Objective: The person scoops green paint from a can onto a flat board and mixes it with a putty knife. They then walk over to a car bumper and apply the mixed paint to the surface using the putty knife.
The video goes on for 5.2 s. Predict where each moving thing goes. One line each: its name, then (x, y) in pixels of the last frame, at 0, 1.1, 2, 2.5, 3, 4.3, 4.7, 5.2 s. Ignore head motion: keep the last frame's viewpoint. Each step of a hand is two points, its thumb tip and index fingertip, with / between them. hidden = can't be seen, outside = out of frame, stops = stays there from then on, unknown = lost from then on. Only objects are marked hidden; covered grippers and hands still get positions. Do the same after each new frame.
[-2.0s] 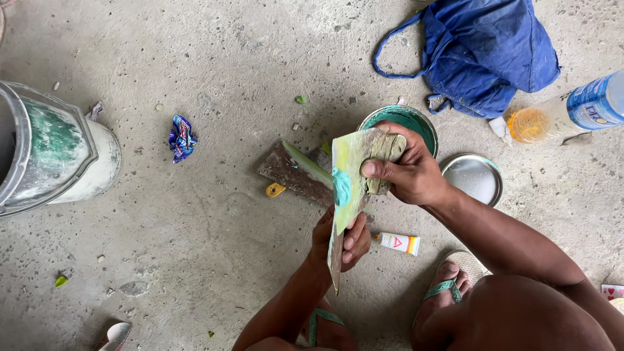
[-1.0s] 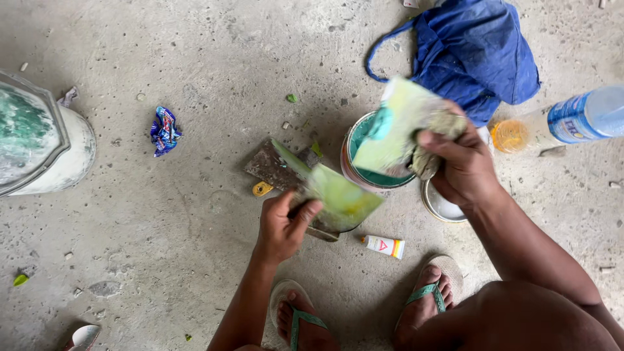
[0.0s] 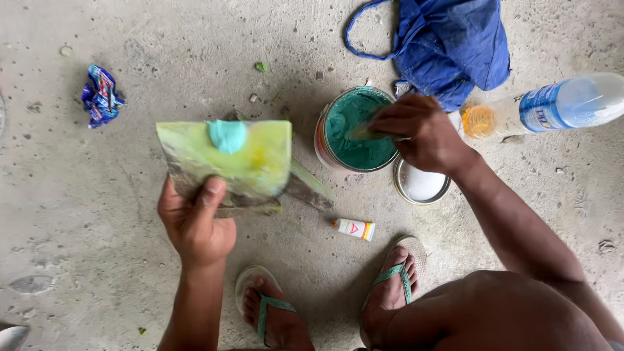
putty knife with wrapped handle: (375, 131) (395, 103) (341, 123) (397, 135) (405, 134) (383, 165) (429, 127) (420, 165)
flat green-stained mixing board: (229, 164) (290, 160) (303, 179) (295, 172) (297, 176) (296, 176) (288, 161) (350, 181)
left hand: (216, 186)/(208, 168) (275, 178)/(272, 150) (282, 195)/(280, 176) (278, 181)/(272, 163) (281, 182)/(270, 162) (276, 187)/(270, 170) (269, 180)/(263, 155) (330, 187)/(343, 172)
right hand: (390, 132)/(365, 129) (428, 108)/(410, 98) (376, 154)/(346, 133) (415, 154)/(405, 130) (423, 147)/(416, 130) (396, 175)/(386, 168) (429, 136)/(425, 122) (413, 152)/(382, 127)

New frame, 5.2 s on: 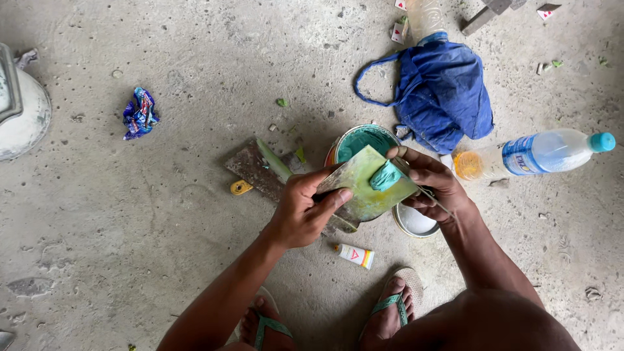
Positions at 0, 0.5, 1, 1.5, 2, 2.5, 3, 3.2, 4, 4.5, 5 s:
putty knife with wrapped handle: (419, 187) (421, 207) (380, 148) (345, 155) (280, 140) (293, 140) (291, 141) (281, 141) (273, 143) (269, 133) (280, 128)
flat green-stained mixing board: (366, 187) (353, 192) (370, 214) (359, 206) (292, 185) (303, 186) (303, 190) (294, 192) (289, 191) (291, 181) (299, 174)
round yellow-rimmed can lid: (417, 216) (417, 216) (417, 216) (417, 216) (417, 216) (417, 216) (417, 216) (417, 216) (437, 189) (374, 156) (370, 156)
left hand: (349, 191)/(361, 180) (339, 195)/(348, 182) (357, 217)/(364, 209) (343, 208)/(348, 200) (280, 194)/(276, 178) (292, 193)/(286, 175) (293, 200)/(287, 183) (285, 200)/(280, 186) (276, 200)/(271, 186) (276, 187)/(270, 174) (285, 183)/(280, 171)
right hand: (414, 176)/(388, 154) (413, 191)/(389, 166) (389, 167)/(413, 129) (388, 186)/(365, 160) (372, 185)/(373, 150) (433, 183)/(432, 151) (437, 181)/(436, 166) (453, 191)/(449, 185) (458, 191)/(471, 180) (366, 191)/(361, 196) (359, 199)/(357, 192)

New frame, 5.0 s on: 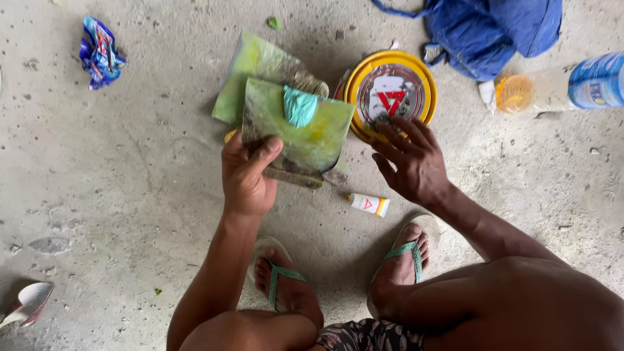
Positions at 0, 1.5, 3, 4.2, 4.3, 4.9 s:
putty knife with wrapped handle: (265, 68) (301, 112) (253, 78) (379, 107) (372, 112) (421, 130)
flat green-stained mixing board: (295, 130) (325, 151) (298, 130) (306, 132) (313, 136) (329, 135)
small white hardener tube: (368, 204) (371, 135) (386, 108) hidden hidden hidden
left hand: (279, 143)/(270, 128) (316, 165)/(312, 138) (288, 145)/(279, 118) (313, 157)/(310, 140) (321, 163)/(319, 144) (318, 161)/(315, 134)
right hand: (374, 149)/(372, 141) (373, 133)/(376, 152) (382, 123)/(389, 111) (387, 111)/(395, 120) (380, 114)/(388, 121) (436, 142)/(438, 137)

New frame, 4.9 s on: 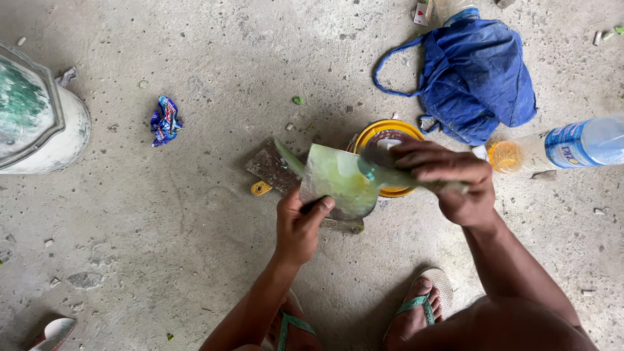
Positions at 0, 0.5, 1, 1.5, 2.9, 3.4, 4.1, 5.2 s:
putty knife with wrapped handle: (405, 174) (387, 152) (426, 157) (406, 163) (389, 162) (390, 172) (370, 160) (376, 173)
flat green-stained mixing board: (338, 182) (344, 195) (314, 172) (354, 199) (347, 184) (336, 182) (321, 168) (316, 162)
left hand: (329, 202)/(327, 182) (331, 211)/(328, 194) (307, 193)/(301, 167) (342, 212)/(347, 190) (346, 208)/(337, 171) (337, 202)/(338, 177) (331, 190)/(325, 172) (327, 201)/(317, 203)
right hand: (419, 183)/(415, 177) (404, 160)/(387, 172) (435, 148)/(427, 143) (400, 157)/(403, 135) (384, 169)/(394, 152) (417, 187)/(393, 196) (381, 186)/(364, 174) (384, 207)/(373, 175)

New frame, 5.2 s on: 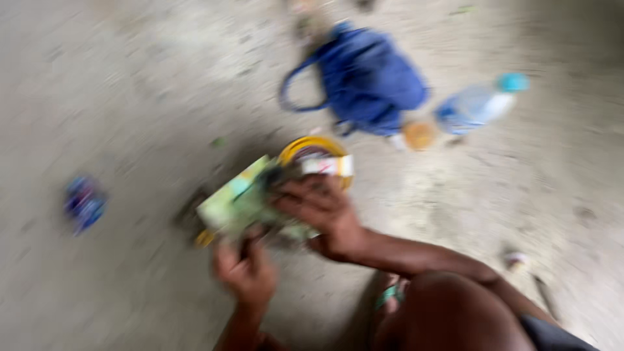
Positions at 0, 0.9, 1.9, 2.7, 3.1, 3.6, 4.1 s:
putty knife with wrapped handle: (278, 200) (288, 187) (332, 169) hidden hidden hidden hidden
flat green-stained mixing board: (234, 203) (268, 217) (270, 201) hidden hidden hidden hidden
left hand: (254, 236)/(248, 240) (262, 241)/(247, 213) (265, 226)/(265, 201) unknown
right hand: (294, 228)/(277, 202) (316, 190)/(301, 199) (324, 179)/(316, 176) unknown

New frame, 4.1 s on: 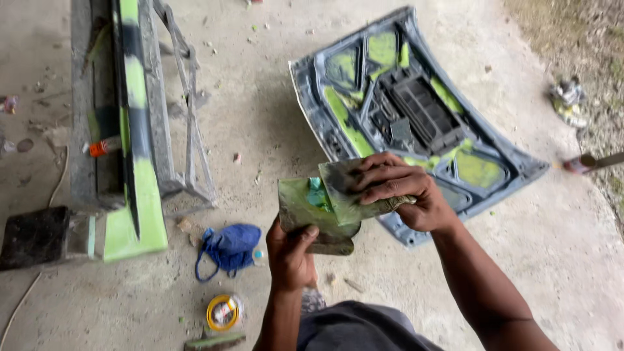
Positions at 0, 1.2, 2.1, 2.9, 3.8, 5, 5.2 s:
putty knife with wrapped handle: (351, 189) (255, 24) outside outside outside outside outside
flat green-stained mixing board: (310, 214) (225, 14) outside outside outside outside outside
left hand: (316, 225)/(303, 203) (229, 31)/(223, 12) outside outside outside outside outside
right hand: (384, 198)/(359, 201) (249, 21)/(265, 36) outside outside outside outside outside

